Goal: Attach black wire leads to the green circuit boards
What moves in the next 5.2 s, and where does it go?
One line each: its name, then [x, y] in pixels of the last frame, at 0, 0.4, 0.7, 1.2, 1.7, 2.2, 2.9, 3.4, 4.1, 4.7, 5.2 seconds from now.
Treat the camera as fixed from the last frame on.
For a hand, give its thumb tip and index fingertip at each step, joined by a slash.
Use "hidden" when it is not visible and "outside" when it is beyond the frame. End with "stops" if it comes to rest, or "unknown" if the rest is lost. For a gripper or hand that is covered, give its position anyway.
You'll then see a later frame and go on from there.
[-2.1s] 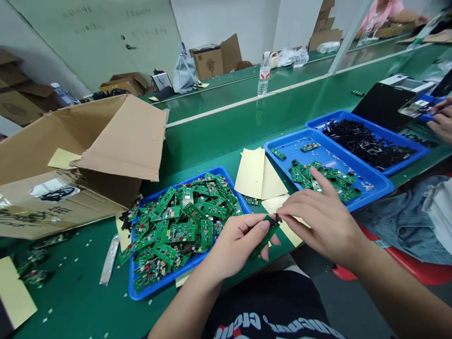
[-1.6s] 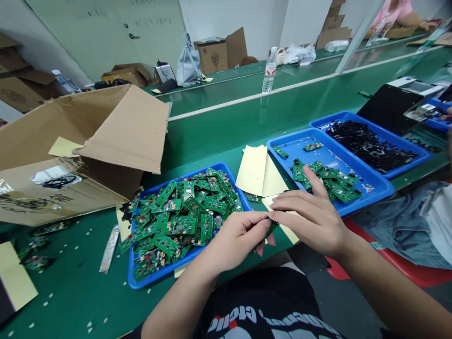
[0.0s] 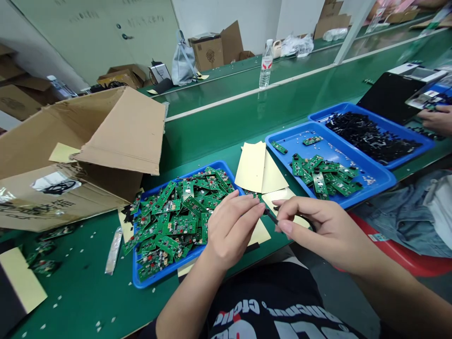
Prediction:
green circuit board: [265, 206] [265, 215] [265, 213] [263, 215] [274, 215] [274, 224] [282, 197] [287, 196] [276, 202] [291, 211] [316, 169]
thin black strip: [277, 220] [271, 227] [271, 228] [271, 218] [302, 206] [284, 235] [278, 213] [285, 206] [303, 214] hidden hidden
left hand: [258, 217]/[265, 210] [256, 215]/[264, 210] [253, 211]/[263, 210] [258, 215]/[268, 219] [263, 209]/[277, 218] [279, 231]/[279, 237] [272, 217]/[286, 196] [283, 221]/[289, 192] [277, 207]/[287, 195] [287, 199]/[297, 195] [319, 173]/[322, 164]
right hand: [278, 223]/[282, 233] [278, 231]/[281, 245] [279, 231]/[280, 244] [280, 211]/[282, 224] [279, 215]/[278, 212] [285, 229]/[281, 229] [286, 213]/[281, 216] [289, 208]/[288, 199] [287, 204]/[283, 211] [320, 183]/[316, 192] [355, 204]/[350, 200]

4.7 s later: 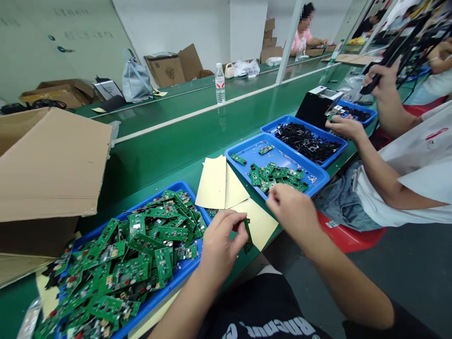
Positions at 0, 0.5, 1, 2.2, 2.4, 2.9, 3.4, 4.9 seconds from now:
green circuit board: [245, 235] [271, 181] hidden hidden hidden hidden hidden hidden
green circuit board: hidden hidden hidden [169, 281] [177, 280] [185, 284] [193, 289] [207, 288]
thin black strip: hidden hidden [261, 221] [197, 260] [200, 266] [207, 247] [209, 250] [206, 260]
left hand: [241, 223]/[249, 217] [274, 184]/[275, 176] [169, 242]/[162, 229] [171, 293]/[147, 273] [164, 307]/[164, 312] outside/[184, 288] [200, 279]/[204, 246] [202, 274]/[207, 254]
right hand: [270, 199]/[269, 208] [303, 211]/[300, 208] [259, 232]/[259, 226] [190, 269]/[197, 247] [196, 262]/[201, 247] [199, 255]/[207, 238] [211, 246]/[206, 245] [219, 266]/[212, 282]

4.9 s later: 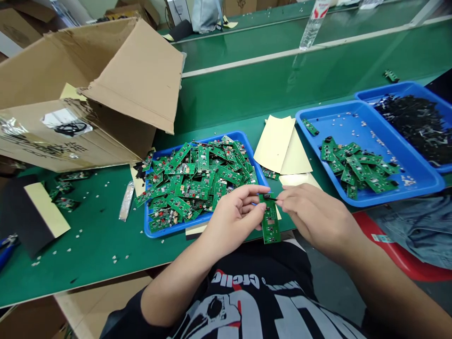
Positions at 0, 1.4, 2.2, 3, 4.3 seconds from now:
green circuit board: [270, 219] [264, 220] [262, 206] [259, 197] [261, 192]
thin black strip: [272, 198] [276, 206] [282, 202] [279, 197] [272, 201]
left hand: [268, 207]/[273, 194] [270, 208]/[276, 191] [269, 209]/[274, 200] [267, 200]/[273, 188] [255, 199]/[262, 192]
right hand: [285, 208]/[275, 217] [290, 207]/[285, 215] [309, 191]/[321, 158] [282, 209]/[273, 184] [274, 204]/[276, 216]

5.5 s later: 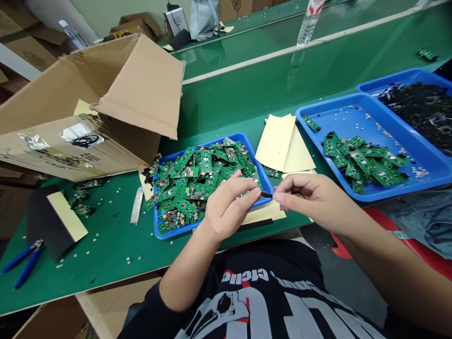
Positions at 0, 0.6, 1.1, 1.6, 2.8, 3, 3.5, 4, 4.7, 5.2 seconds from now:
green circuit board: [258, 192] [261, 194] [267, 201] [260, 192] [269, 195] [267, 195] [273, 199] [276, 200] [281, 179] [274, 183]
thin black strip: [269, 196] [270, 198] [298, 198] [304, 205] [271, 183] [272, 182] [281, 194] [311, 185] [300, 197] [292, 184]
left hand: [254, 200]/[262, 195] [254, 202]/[265, 198] [272, 211]/[269, 200] [265, 197]/[261, 190] [270, 194]/[284, 185] [270, 187]/[281, 186] [277, 194]/[278, 210] [278, 199]/[289, 201] [273, 186]/[284, 173] [272, 187]/[276, 179]
right hand: [272, 197]/[277, 206] [275, 199]/[282, 209] [272, 202]/[275, 211] [280, 205]/[282, 217] [279, 189]/[276, 192] [280, 188]/[277, 187] [295, 192]/[284, 197] [304, 178]/[322, 147] [287, 189]/[284, 190] [285, 188]/[283, 189]

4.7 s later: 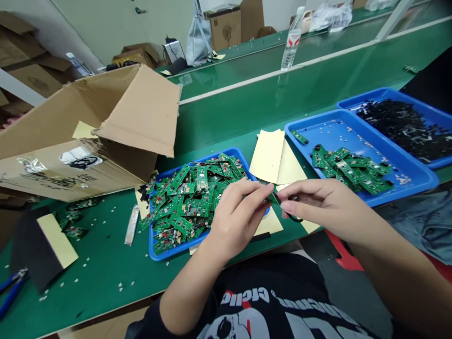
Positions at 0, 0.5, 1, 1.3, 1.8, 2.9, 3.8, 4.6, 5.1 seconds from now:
green circuit board: [273, 195] [266, 199] [271, 202] [278, 196] [285, 183] [349, 181] [370, 187] [349, 197] [351, 162]
thin black strip: [292, 212] [283, 200] [290, 209] [289, 209] [313, 202] [368, 205] [387, 210] [428, 182] [356, 191]
left hand: [267, 202]/[274, 190] [266, 203]/[267, 196] [270, 211]/[274, 209] [279, 208]/[279, 208] [286, 199]/[307, 199] [352, 208]/[352, 199] [363, 207]/[373, 186] [335, 190]/[348, 191] [354, 159]/[352, 151]
right hand: [279, 205]/[277, 205] [277, 204]/[276, 205] [284, 210]/[281, 216] [289, 208]/[283, 217] [309, 204]/[306, 210] [359, 203]/[353, 202] [368, 203]/[362, 205] [404, 174]/[392, 176] [390, 198]/[387, 192]

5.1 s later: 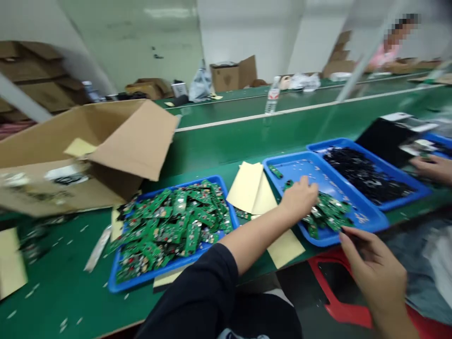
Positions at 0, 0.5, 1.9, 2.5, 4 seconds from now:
green circuit board: hidden hidden [209, 235] [210, 231] [220, 249]
thin black strip: [311, 228] [277, 231] [220, 233] [229, 236] [227, 234]
left hand: [314, 197]/[314, 190] [189, 212]/[181, 209] [199, 222]/[208, 211] [226, 233]/[224, 224] [221, 239]/[237, 226]
right hand: [338, 237]/[339, 230] [277, 235]/[278, 232] [213, 243]/[222, 228] [227, 239]/[220, 234] [233, 245]/[230, 253]

